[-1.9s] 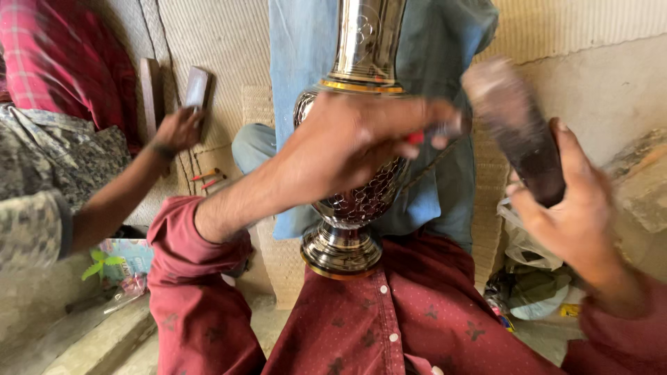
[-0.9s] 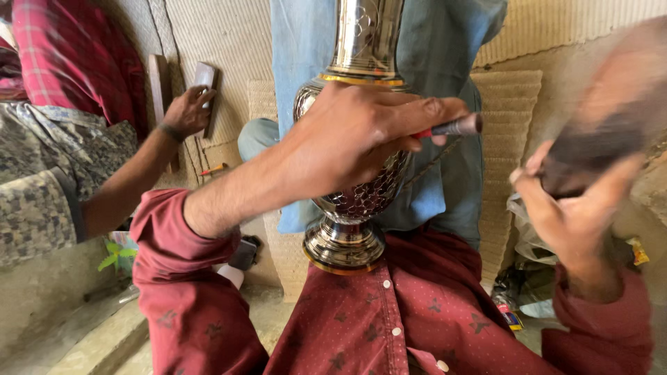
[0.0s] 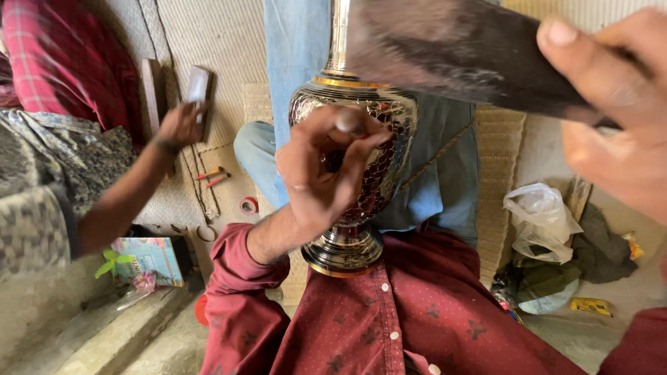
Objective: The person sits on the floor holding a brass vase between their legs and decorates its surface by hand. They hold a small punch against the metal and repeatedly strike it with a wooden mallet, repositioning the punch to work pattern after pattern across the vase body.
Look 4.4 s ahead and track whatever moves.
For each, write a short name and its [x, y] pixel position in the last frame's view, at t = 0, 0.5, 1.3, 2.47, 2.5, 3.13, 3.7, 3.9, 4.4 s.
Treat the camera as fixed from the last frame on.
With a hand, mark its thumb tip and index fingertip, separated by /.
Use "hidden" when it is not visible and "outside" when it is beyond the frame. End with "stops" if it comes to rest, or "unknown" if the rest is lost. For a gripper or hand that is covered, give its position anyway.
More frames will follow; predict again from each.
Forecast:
small metal punch with red band: [347, 127] [394, 124] [441, 127] [440, 159] [440, 158] [452, 153] [440, 111] [449, 131] [448, 161]
dark flat wooden mallet stick: [479, 57] [487, 89] [557, 121] [501, 181] [499, 176] [563, 195] [585, 149] [539, 150] [569, 181]
left hand: [367, 136]/[347, 112] [389, 127]/[404, 104] [417, 145]/[459, 107] [413, 167]/[480, 155] [412, 164]/[479, 152] [419, 168]/[490, 149] [407, 143]/[455, 85] [417, 145]/[478, 116] [417, 171]/[487, 158]
right hand: [581, 105]/[573, 35] [609, 126]/[575, 71] [529, 165]/[574, 117] [475, 198]/[535, 180] [471, 199]/[526, 176] [488, 200]/[576, 194] [502, 175]/[595, 145] [500, 180]/[560, 149] [482, 192]/[566, 179]

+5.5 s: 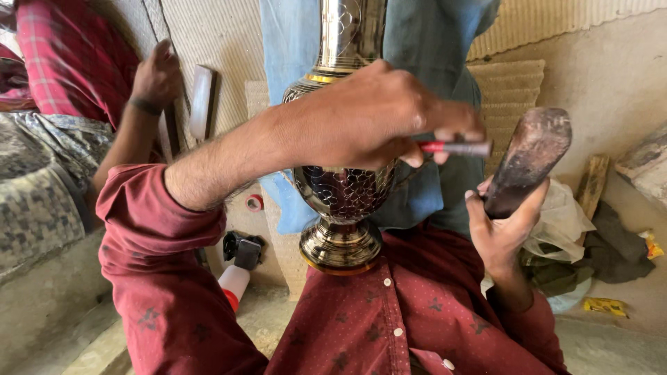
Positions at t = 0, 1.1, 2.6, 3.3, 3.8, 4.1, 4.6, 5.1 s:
small metal punch with red band: [448, 148] [443, 176] [443, 165] [241, 171] [254, 181] [262, 179] [273, 176] [294, 140]
dark flat wooden mallet stick: [526, 165] [566, 239] [509, 181] [490, 217] [490, 217] [490, 217] [490, 217] [504, 210]
left hand: [423, 167]/[481, 135] [417, 177]/[471, 184] [424, 175]/[474, 168] [260, 175]/[236, 152] [274, 188]/[251, 166] [282, 186]/[260, 164] [293, 183]/[277, 165] [314, 154]/[296, 132]
right hand: [474, 193]/[530, 169] [488, 208]/[596, 236] [481, 191]/[525, 185] [524, 250]/[524, 224] [595, 291]/[628, 280] [623, 303]/[659, 292] [611, 281]/[636, 272] [528, 211]/[517, 180]

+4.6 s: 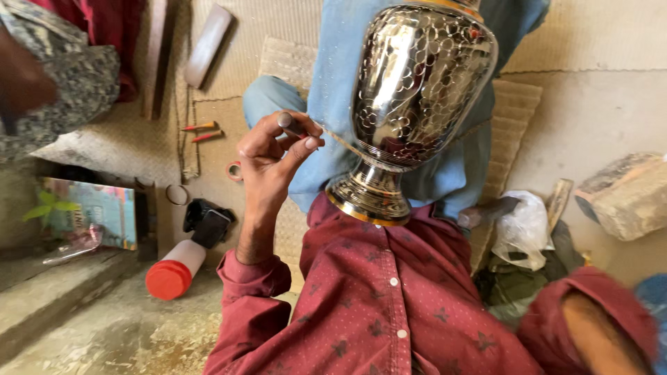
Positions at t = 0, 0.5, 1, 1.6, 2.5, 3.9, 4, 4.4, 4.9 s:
small metal punch with red band: [295, 128] [340, 87] [439, 49] [492, 70] [489, 66] [467, 58] [473, 58] [506, 77] [505, 155]
dark flat wooden mallet stick: [488, 211] [479, 221] [653, 186] [661, 197] [628, 76] outside outside outside [606, 209]
left hand: [314, 141]/[302, 118] [356, 108]/[346, 78] [448, 78]/[456, 9] [469, 105]/[523, 41] [473, 93]/[511, 25] [461, 88]/[459, 22] [463, 91]/[472, 22] [481, 108]/[533, 38] [461, 156]/[559, 162]
right hand: [587, 275]/[616, 263] [493, 227]/[490, 198] [583, 243]/[617, 198] [558, 216]/[654, 187] [644, 154]/[664, 122] outside/[650, 81] outside [638, 174]/outside [573, 207]/[616, 220]

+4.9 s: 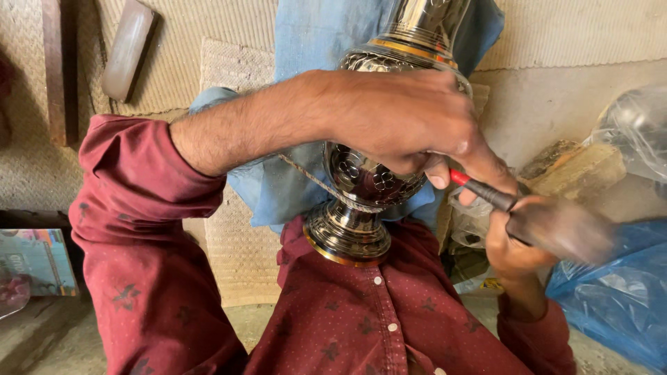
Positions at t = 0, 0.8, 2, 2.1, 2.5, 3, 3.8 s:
small metal punch with red band: [477, 189] [463, 123] [451, 122] [468, 135] [479, 168] [475, 195] [469, 195]
dark flat wooden mallet stick: [560, 229] [626, 122] [618, 73] outside [622, 208] [570, 254] [591, 258]
left hand: [435, 186]/[527, 200] [433, 141]/[482, 93] [440, 142]/[454, 88] [444, 153]/[480, 99] [437, 176]/[524, 158] [436, 196]/[517, 208] [432, 196]/[510, 201]
right hand: [521, 204]/[562, 229] [568, 164]/[584, 162] [615, 134]/[619, 123] [631, 179]/[638, 175] [545, 212]/[646, 195] [514, 219]/[528, 224] [533, 221]/[582, 240]

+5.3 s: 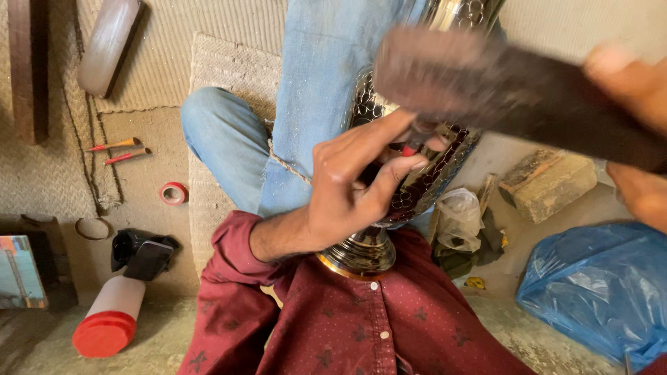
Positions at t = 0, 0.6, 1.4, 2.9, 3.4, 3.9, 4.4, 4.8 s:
small metal punch with red band: [415, 140] [374, 131] [387, 131] [473, 210] [470, 175] [422, 133] [391, 117] [413, 117]
dark flat wooden mallet stick: [521, 94] [502, 26] [507, 51] [644, 301] [592, 185] [620, 45] [507, 25] [546, 41]
left hand: [416, 156]/[419, 117] [395, 147]/[364, 114] [406, 144]/[382, 109] [437, 214]/[518, 220] [439, 176]/[497, 157] [423, 152]/[427, 100] [410, 138]/[386, 92] [419, 144]/[411, 95]
right hand: [584, 142]/[591, 130] [599, 111]/[603, 75] [617, 109]/[610, 40] [568, 243]/[617, 251] [574, 221]/[602, 218] [594, 138]/[611, 115] [584, 93]/[588, 60] [594, 117]/[592, 80]

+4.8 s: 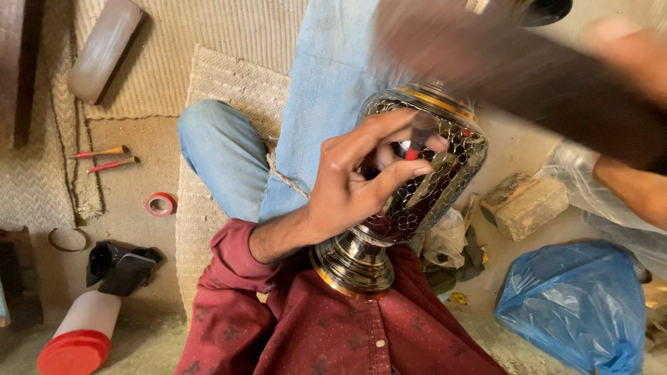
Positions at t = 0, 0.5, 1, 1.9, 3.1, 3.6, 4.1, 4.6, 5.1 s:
small metal punch with red band: [416, 143] [465, 176] [478, 212] [473, 228] [397, 137] [390, 128] [423, 132] [466, 147] [474, 190]
dark flat wooden mallet stick: [532, 78] [581, 173] [605, 229] [634, 304] [553, 59] [501, 33] [529, 92] [636, 96] [584, 214]
left hand: [421, 168]/[415, 122] [447, 197]/[478, 157] [447, 225]/[519, 208] [435, 226]/[505, 241] [414, 159]/[395, 122] [410, 148]/[383, 103] [428, 159]/[427, 101] [449, 176]/[475, 122] [450, 205]/[505, 171]
right hand: [573, 149]/[571, 116] [585, 210]/[611, 182] [563, 233]/[599, 232] [570, 247]/[587, 255] [579, 119]/[574, 82] [594, 96]/[573, 47] [588, 130]/[566, 76] [602, 200]/[611, 161] [572, 238]/[596, 224]

